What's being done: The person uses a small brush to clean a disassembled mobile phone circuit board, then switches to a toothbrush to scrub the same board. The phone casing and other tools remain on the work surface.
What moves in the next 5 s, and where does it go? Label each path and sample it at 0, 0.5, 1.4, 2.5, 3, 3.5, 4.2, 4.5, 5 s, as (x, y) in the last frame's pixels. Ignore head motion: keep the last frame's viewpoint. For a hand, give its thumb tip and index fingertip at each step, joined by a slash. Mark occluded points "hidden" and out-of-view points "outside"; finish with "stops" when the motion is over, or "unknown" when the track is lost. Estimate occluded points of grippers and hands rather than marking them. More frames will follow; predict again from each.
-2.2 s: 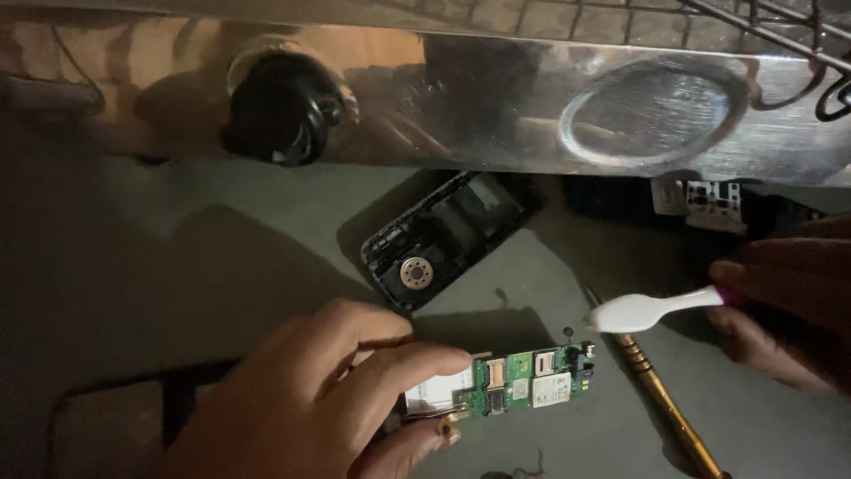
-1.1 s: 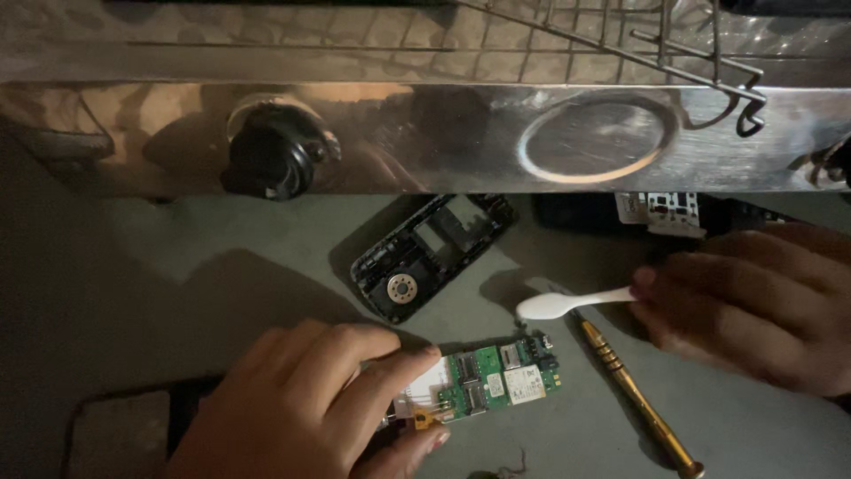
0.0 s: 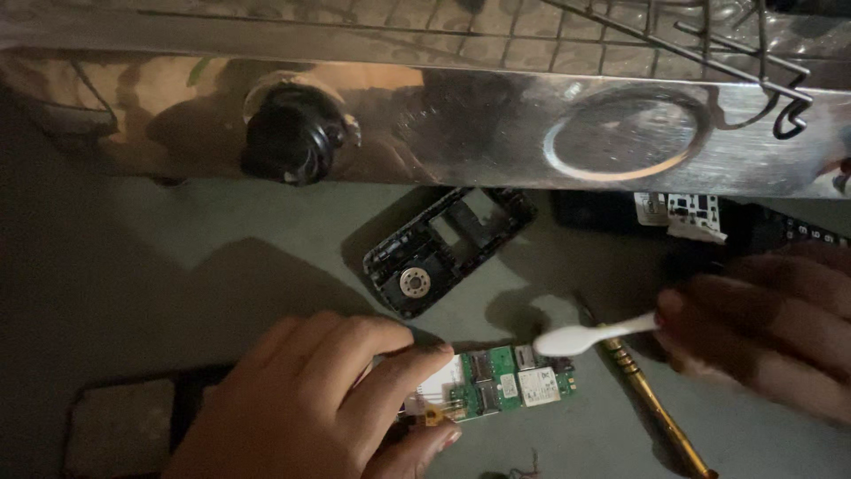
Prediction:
green phone circuit board with attached screen: (495, 381) (492, 382) (473, 386) (465, 397) (512, 327) (548, 421) (584, 446) (567, 439) (551, 461)
white and purple toothbrush: (630, 326) (631, 340) (668, 326) (640, 322) (677, 291) (661, 418) (651, 379) (623, 381) (625, 410)
left hand: (450, 450)/(438, 361) (445, 450)/(432, 363) (435, 449)/(436, 380) (385, 434)/(418, 427) (410, 423)/(448, 419) (475, 433)/(494, 446) (512, 476)/(512, 399) (491, 464)/(500, 404) (487, 448)/(492, 424)
right hand: (679, 357)/(666, 313) (697, 365)/(659, 326) (696, 294)/(704, 332) (674, 334)/(676, 314) (657, 356)/(656, 303) (639, 447)/(612, 345) (664, 427)/(645, 394) (652, 436)/(634, 406) (621, 472)/(589, 396)

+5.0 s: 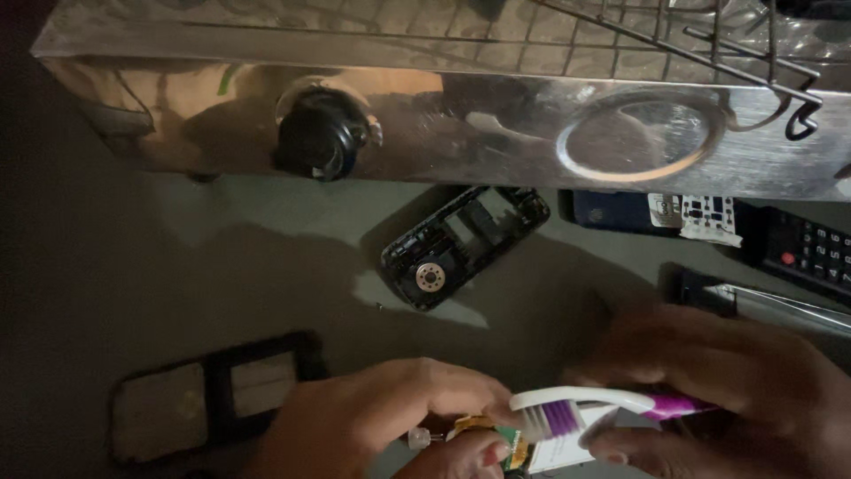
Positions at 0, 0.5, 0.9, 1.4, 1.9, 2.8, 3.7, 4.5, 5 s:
green phone circuit board with attached screen: (548, 444) (552, 416) (554, 416) (553, 418) (556, 415) (552, 379) (531, 345) (524, 348) (522, 350)
white and purple toothbrush: (625, 400) (624, 374) (618, 368) (619, 367) (622, 368) (659, 367) (681, 413) (724, 251) (674, 289)
left hand: (483, 426)/(490, 407) (469, 410)/(491, 380) (462, 413)/(485, 378) (429, 457)/(479, 354) (452, 419)/(468, 360) (449, 392)/(471, 335) (422, 387)/(455, 370) (447, 410)/(445, 362) (443, 416)/(440, 382)
right hand: (619, 460)/(590, 387) (638, 419)/(628, 407) (638, 414)/(619, 400) (646, 414)/(627, 397) (646, 415)/(626, 399) (645, 401)/(626, 373) (657, 366)/(632, 297) (665, 334)/(696, 235) (661, 335)/(665, 260)

